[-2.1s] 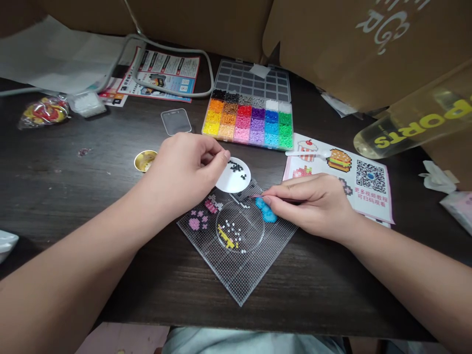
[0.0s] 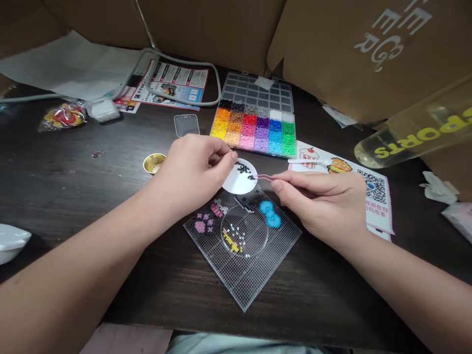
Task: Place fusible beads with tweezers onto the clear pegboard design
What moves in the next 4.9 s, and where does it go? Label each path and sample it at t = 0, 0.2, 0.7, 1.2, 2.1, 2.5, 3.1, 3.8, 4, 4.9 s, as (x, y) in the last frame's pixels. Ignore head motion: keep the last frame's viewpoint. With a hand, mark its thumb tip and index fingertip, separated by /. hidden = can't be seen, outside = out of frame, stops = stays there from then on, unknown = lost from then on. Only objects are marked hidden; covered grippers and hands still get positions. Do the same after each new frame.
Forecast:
small white dish of black beads: (239, 176) (236, 174) (228, 163) (232, 173) (230, 165) (232, 170) stops
pink tweezers: (286, 182) (285, 178) (275, 189) (278, 180) (272, 191) (271, 192) (275, 190) (284, 180) (283, 187) (283, 188)
left hand: (236, 153)/(233, 170) (231, 153)/(228, 169) (219, 142)/(216, 161) (224, 153)/(223, 168) (219, 145)/(221, 164) (223, 150)/(224, 166) stops
right hand: (272, 184)/(265, 181) (273, 178)/(267, 176) (263, 191)/(259, 199) (273, 183)/(264, 181) (259, 192)/(253, 199) (258, 194)/(250, 199) (262, 189)/(256, 200) (271, 183)/(262, 180) (270, 187)/(262, 190) (270, 189)/(260, 189)

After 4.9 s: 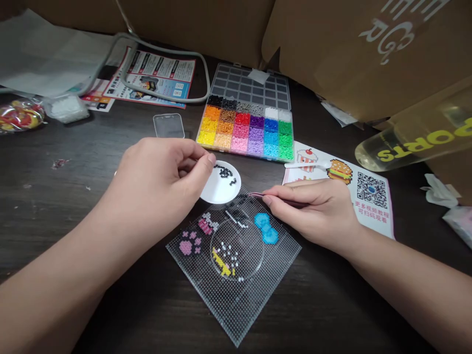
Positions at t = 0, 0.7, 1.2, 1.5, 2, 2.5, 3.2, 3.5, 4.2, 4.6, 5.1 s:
small white dish of black beads: (220, 183) (222, 186) (223, 187) (226, 191) (225, 188) (223, 185) (225, 188) (225, 188) (230, 191) (222, 182) (223, 183)
pink tweezers: (280, 200) (282, 199) (281, 200) (284, 193) (286, 191) (280, 199) (279, 200) (278, 200) (278, 197) (280, 198) (275, 200)
left hand: (212, 156)/(211, 176) (213, 159)/(213, 179) (215, 165)/(216, 179) (218, 167)/(219, 183) (219, 163)/(220, 178) (215, 161)/(217, 176) (218, 163)/(219, 179) (219, 165)/(220, 180) (225, 166)/(226, 181) (215, 157)/(216, 173) (213, 157)/(216, 173)
right hand: (266, 200)/(255, 201) (268, 198)/(257, 199) (267, 200)/(255, 201) (272, 192)/(262, 196) (269, 192)/(261, 190) (266, 199)/(256, 205) (265, 199)/(258, 209) (266, 200)/(257, 210) (260, 196)/(251, 199) (265, 196)/(255, 201) (263, 199)/(254, 208)

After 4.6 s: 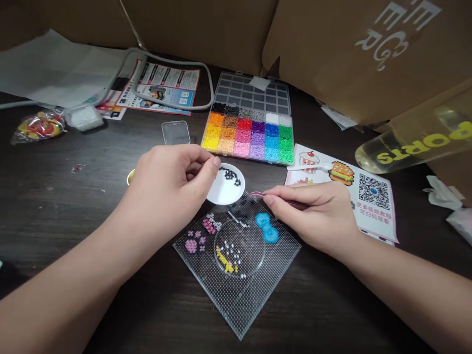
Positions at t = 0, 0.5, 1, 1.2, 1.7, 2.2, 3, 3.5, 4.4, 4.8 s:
small white dish of black beads: (225, 184) (226, 184) (227, 186) (227, 187) (229, 189) (229, 188) (224, 183) (225, 184) (225, 184) (232, 192)
left hand: (218, 160)/(220, 175) (217, 161)/(220, 175) (218, 164)/(221, 177) (221, 164)/(222, 180) (224, 167)/(224, 181) (223, 164)/(223, 181) (216, 161)/(219, 176) (217, 162)/(220, 179) (219, 164)/(218, 177) (227, 169)/(225, 184)
right hand: (266, 197)/(257, 202) (264, 200)/(256, 209) (268, 201)/(262, 217) (267, 201)/(263, 217) (267, 201)/(261, 217) (263, 202)/(251, 202) (265, 201)/(257, 215) (263, 203)/(256, 215) (268, 197)/(257, 207) (265, 201)/(254, 205)

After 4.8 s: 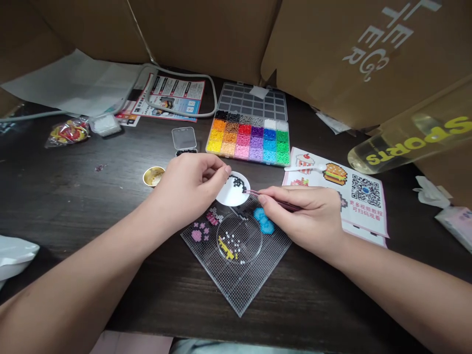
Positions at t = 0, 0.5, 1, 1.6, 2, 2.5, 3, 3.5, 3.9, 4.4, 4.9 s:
small white dish of black beads: (233, 189) (226, 178) (228, 180) (229, 181) (229, 181) (231, 186) (226, 180) (223, 174) (225, 176) stops
pink tweezers: (275, 200) (272, 199) (270, 199) (269, 200) (268, 199) (275, 199) (275, 198) (267, 196) stops
left hand: (229, 169)/(227, 182) (219, 159)/(219, 172) (220, 161)/(221, 175) (223, 161)/(223, 176) (223, 162)/(223, 175) (227, 167)/(224, 179) (225, 160)/(221, 175) (214, 156)/(214, 172) (216, 157)/(216, 173) stops
right hand: (262, 196)/(253, 200) (260, 197)/(252, 206) (259, 198)/(255, 210) (257, 198)/(255, 214) (256, 197)/(252, 213) (262, 197)/(251, 203) (264, 197)/(253, 197) (254, 195)/(250, 205) stops

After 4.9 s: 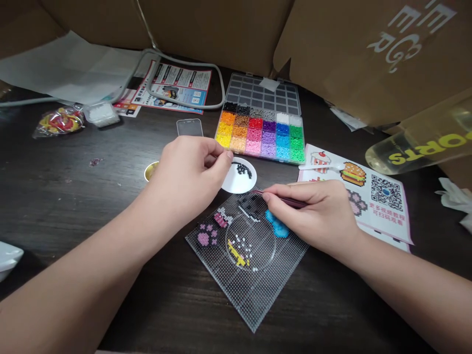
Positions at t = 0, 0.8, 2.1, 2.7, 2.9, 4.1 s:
pink tweezers: (281, 199) (281, 198) (291, 189) (291, 188) (280, 196) (282, 196)
right hand: (270, 198)/(263, 209) (269, 198)/(262, 208) (279, 184)/(270, 191) (278, 187)/(268, 186) (270, 196)/(262, 206) (270, 194)/(261, 204)

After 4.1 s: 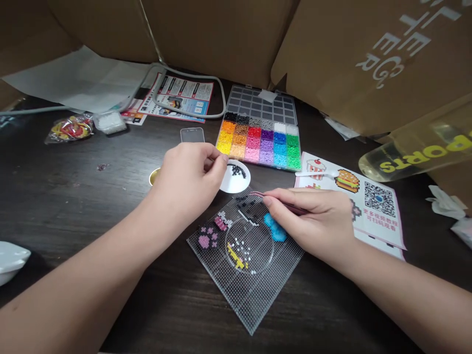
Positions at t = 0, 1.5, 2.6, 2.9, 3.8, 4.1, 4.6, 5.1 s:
pink tweezers: (280, 201) (277, 202) (276, 201) (276, 201) (284, 196) (284, 195) (282, 197) (270, 204)
right hand: (268, 199)/(259, 208) (265, 200)/(262, 216) (266, 201)/(263, 215) (265, 201)/(261, 215) (275, 192)/(268, 208) (275, 192)/(266, 204) (272, 194)/(262, 195) (258, 201)/(254, 218)

